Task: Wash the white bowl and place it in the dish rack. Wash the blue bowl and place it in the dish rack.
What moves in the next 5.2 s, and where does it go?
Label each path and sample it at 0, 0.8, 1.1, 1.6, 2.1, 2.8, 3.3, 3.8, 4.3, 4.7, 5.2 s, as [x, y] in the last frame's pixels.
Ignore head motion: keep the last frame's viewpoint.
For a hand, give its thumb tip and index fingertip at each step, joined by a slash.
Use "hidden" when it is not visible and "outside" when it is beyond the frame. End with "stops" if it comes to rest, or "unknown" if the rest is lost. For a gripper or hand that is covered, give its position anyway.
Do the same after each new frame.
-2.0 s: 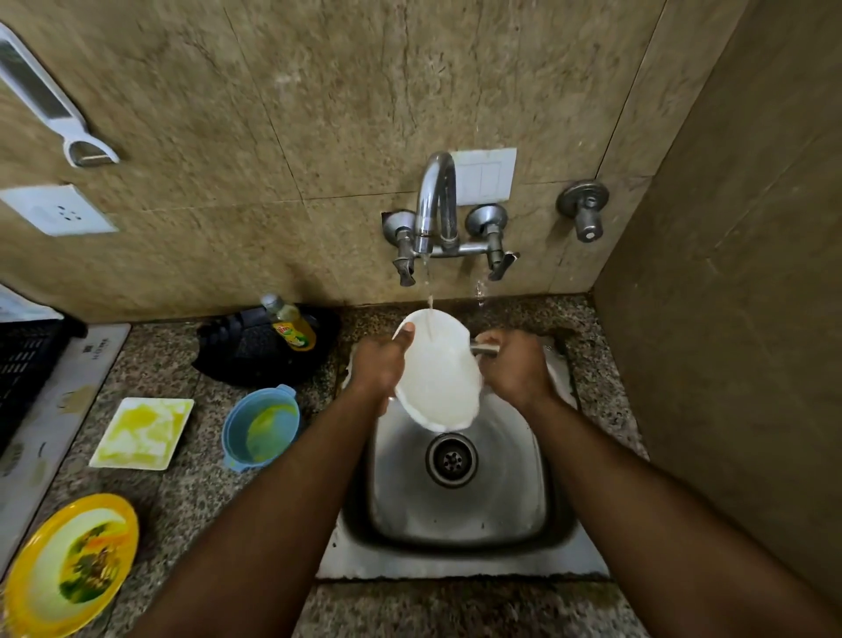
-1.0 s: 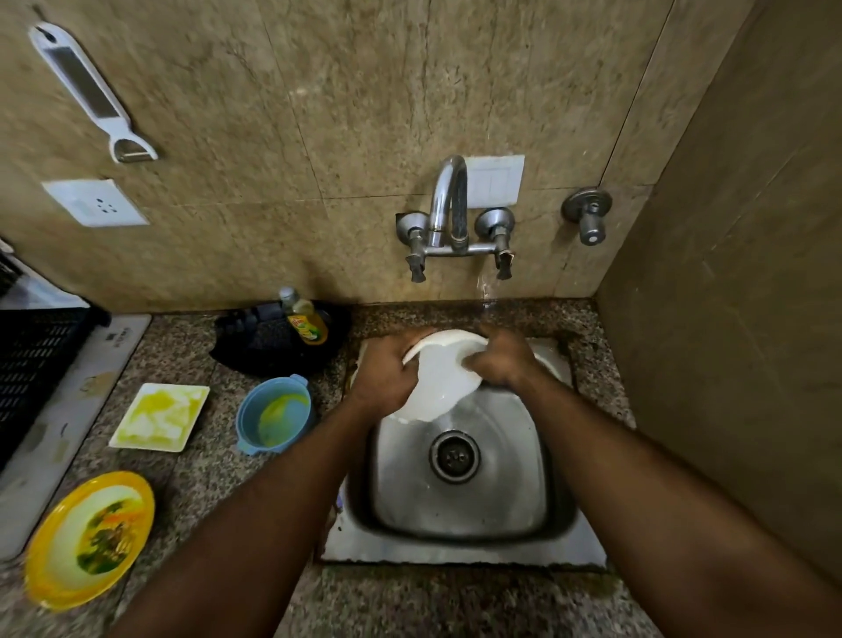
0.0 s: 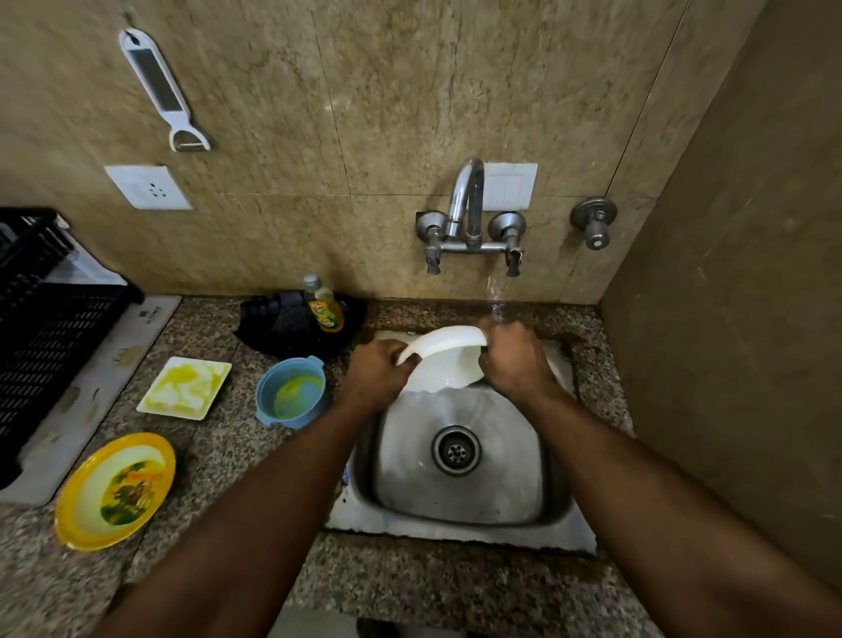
white bowl: [442, 358] [447, 358] [448, 377] [432, 391] [318, 358] [61, 331] [54, 325] [66, 328] [56, 333] [57, 340] [62, 328]
left hand: [417, 357]/[410, 355] [410, 352]/[418, 354] [408, 352]/[414, 356] [397, 370]/[393, 386] [244, 377]/[247, 388] [12, 382]/[7, 390] [33, 363]/[27, 383] [51, 373]/[30, 385] [55, 374]/[25, 385] [54, 372]/[21, 391] [56, 373]/[50, 389]
right hand: [492, 348]/[482, 330] [477, 368]/[488, 335] [502, 373]/[490, 366] [467, 383]/[460, 374] [349, 340]/[347, 332] [88, 319]/[94, 313] [55, 309]/[61, 305] [74, 302]/[91, 304] [54, 342]/[98, 297] [63, 344]/[86, 309] [92, 348]/[93, 329]

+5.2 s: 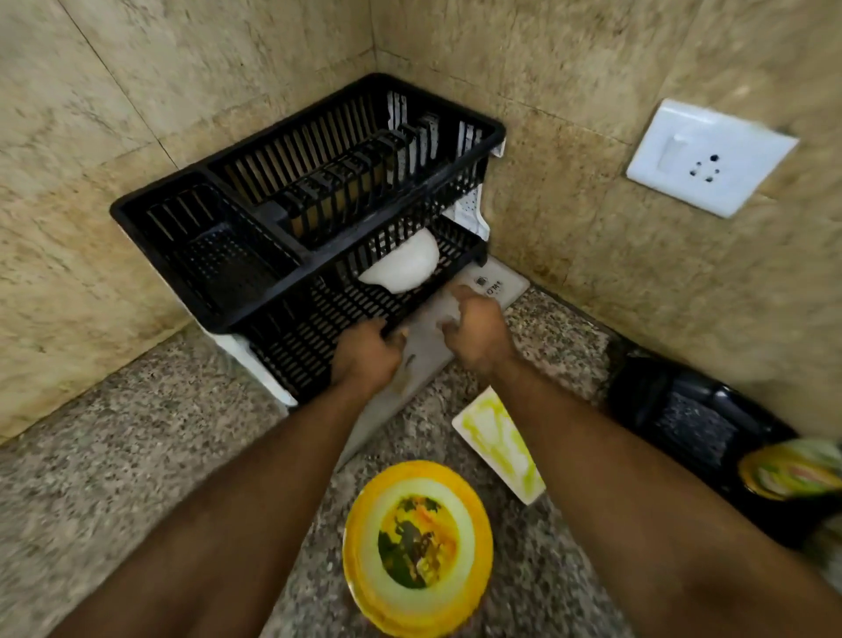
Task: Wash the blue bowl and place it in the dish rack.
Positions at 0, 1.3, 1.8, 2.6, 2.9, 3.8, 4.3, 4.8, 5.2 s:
left hand: [405, 332]/[386, 341] outside/[725, 607] outside outside outside outside outside outside outside
right hand: [448, 321]/[454, 294] outside outside outside outside outside outside outside outside

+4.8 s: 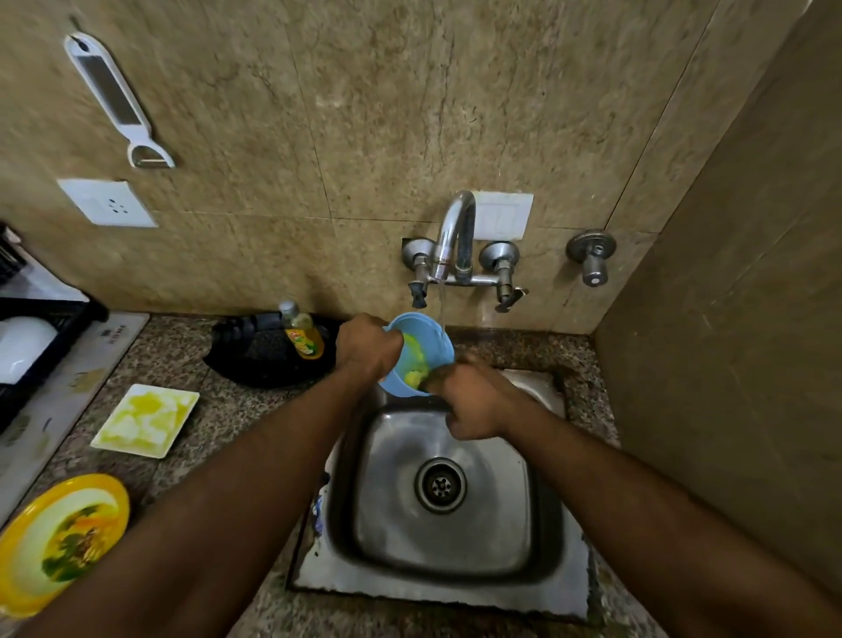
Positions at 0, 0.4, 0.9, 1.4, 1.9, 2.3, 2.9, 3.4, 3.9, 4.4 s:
blue plastic bowl: [417, 354] [412, 358] [421, 379] [418, 366] [419, 378] [429, 386] [427, 391] [428, 380] stops
left hand: [394, 333]/[387, 353] [388, 341]/[385, 353] [392, 387]/[403, 370] [386, 363]/[391, 354] [399, 379]/[405, 372] [405, 397]/[417, 375] [403, 400]/[418, 376] [411, 401]/[413, 368] [413, 394]/[416, 370] [413, 403]/[412, 375]
right hand: [451, 415]/[435, 400] [439, 404]/[431, 404] [448, 410]/[443, 380] [415, 412]/[409, 410] [452, 401]/[445, 384] [459, 420]/[467, 407] [455, 421]/[466, 399] [456, 415]/[464, 401] [454, 410]/[465, 408] [458, 412]/[462, 410]

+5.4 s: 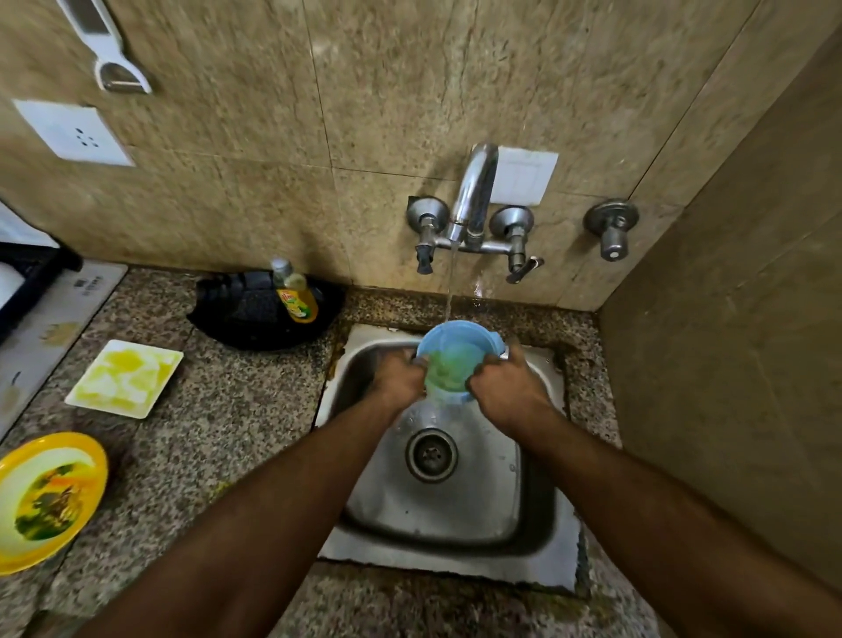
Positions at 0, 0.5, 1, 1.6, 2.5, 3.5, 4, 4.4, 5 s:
blue plastic bowl: [458, 359] [445, 351] [440, 371] [432, 375] [441, 338] [425, 335] [419, 347] [423, 367] [424, 357]
left hand: [429, 362]/[431, 368] [428, 378]/[431, 360] [430, 348]/[428, 346] [436, 333]/[438, 344] [413, 318]/[424, 323] [413, 335]/[407, 320] [402, 358]/[404, 348] [398, 370]/[414, 354] [409, 330]/[413, 338]
right hand: [486, 387]/[487, 390] [470, 387]/[470, 386] [438, 359]/[434, 352] [436, 346]/[428, 358] [409, 392]/[396, 338] [457, 374]/[445, 372] [453, 366]/[446, 361] [460, 383]/[445, 364] [463, 357]/[443, 343]

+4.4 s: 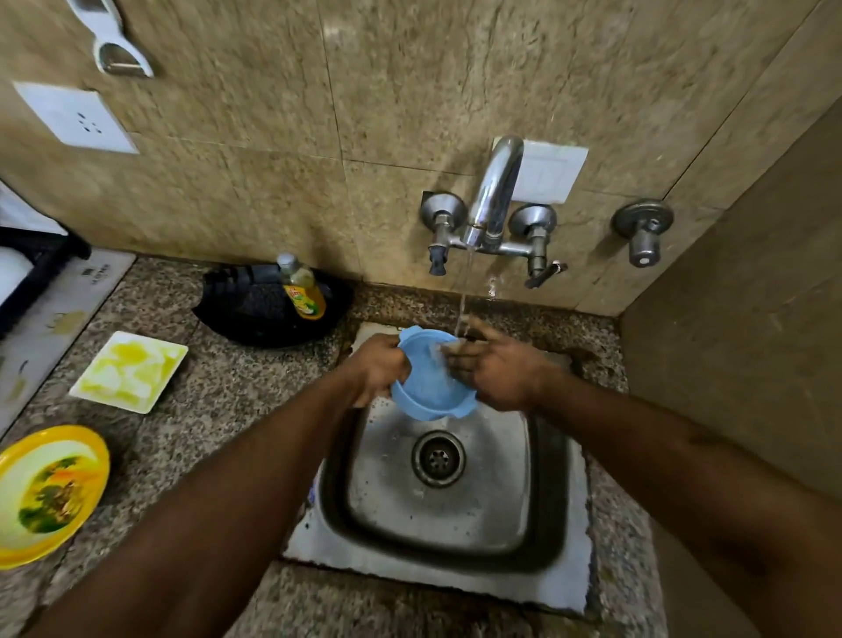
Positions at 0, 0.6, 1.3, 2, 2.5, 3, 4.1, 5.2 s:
blue plastic bowl: [433, 374] [433, 363] [439, 380] [441, 371] [443, 376] [431, 339] [447, 353] [450, 358]
left hand: [406, 377]/[423, 360] [419, 334]/[422, 341] [435, 336]/[439, 351] [417, 360]/[441, 340] [421, 361]/[445, 347] [422, 321]/[426, 323] [426, 342]/[426, 359] [428, 314]/[428, 351]
right hand: [471, 391]/[456, 370] [475, 365]/[454, 350] [469, 345]/[473, 358] [458, 329]/[461, 341] [463, 334]/[466, 339] [462, 320]/[457, 317] [482, 339]/[484, 337] [478, 379]/[467, 384]

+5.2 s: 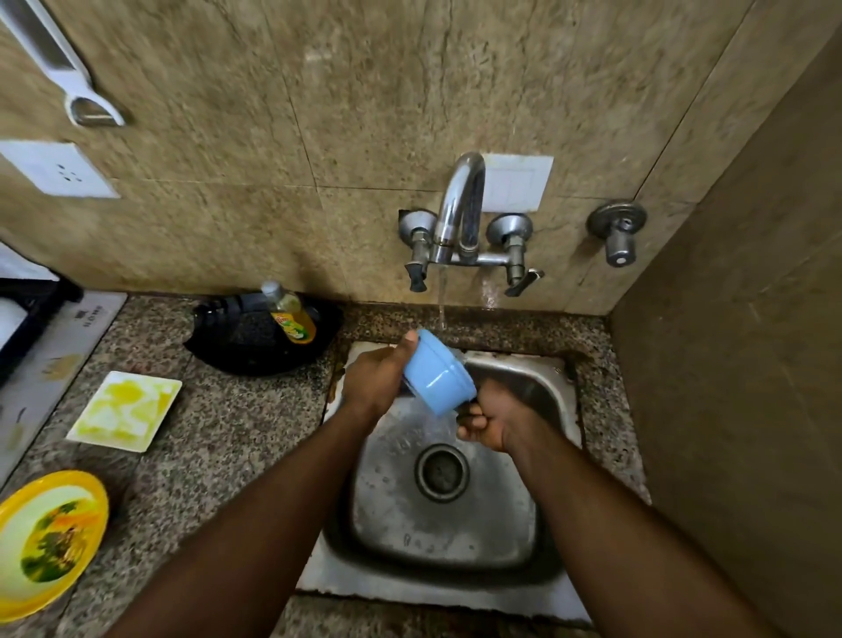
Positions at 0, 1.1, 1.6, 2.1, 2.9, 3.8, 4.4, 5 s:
blue plastic bowl: [438, 372] [426, 368] [437, 350] [428, 371] [436, 363] [431, 343] [429, 359] [462, 351]
left hand: [412, 331]/[416, 367] [426, 340]/[433, 347] [416, 329]/[434, 333] [409, 335]/[420, 346] [425, 323]/[434, 335] [399, 334]/[416, 333] [397, 357]/[414, 358] [468, 332]/[476, 327]
right hand: [469, 390]/[457, 397] [427, 336]/[449, 327] [418, 365]/[419, 327] [415, 329]/[416, 335] [433, 328]/[444, 329] [420, 340]/[450, 336] [421, 357]/[460, 330] [467, 343]/[461, 333]

